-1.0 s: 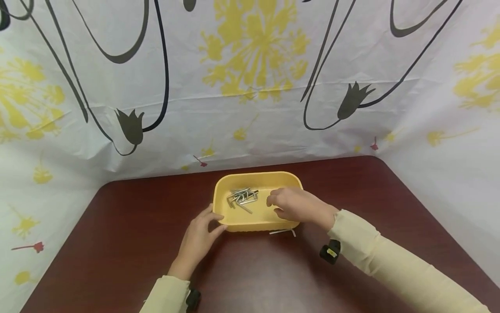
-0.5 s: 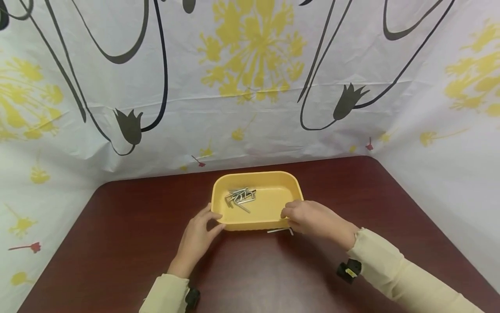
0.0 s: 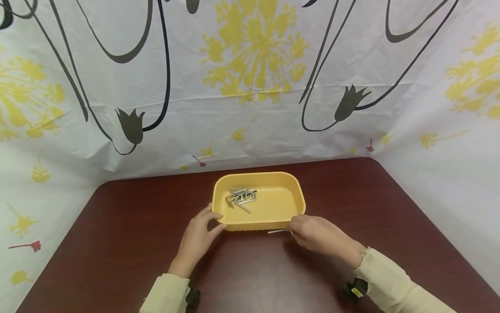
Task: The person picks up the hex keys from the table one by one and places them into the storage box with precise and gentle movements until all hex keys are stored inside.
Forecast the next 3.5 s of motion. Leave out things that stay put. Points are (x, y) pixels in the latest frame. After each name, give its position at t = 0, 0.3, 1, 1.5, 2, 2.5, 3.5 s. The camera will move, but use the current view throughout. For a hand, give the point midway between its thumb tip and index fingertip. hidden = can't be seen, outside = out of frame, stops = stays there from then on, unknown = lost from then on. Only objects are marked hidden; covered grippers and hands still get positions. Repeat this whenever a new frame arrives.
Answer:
silver L-shaped hex key: (280, 230) (279, 231) (278, 233) (279, 235) (279, 238) (279, 241) (273, 207)
right hand: (296, 233) (290, 238) (287, 238) (292, 235) (293, 237) (291, 240) (286, 206)

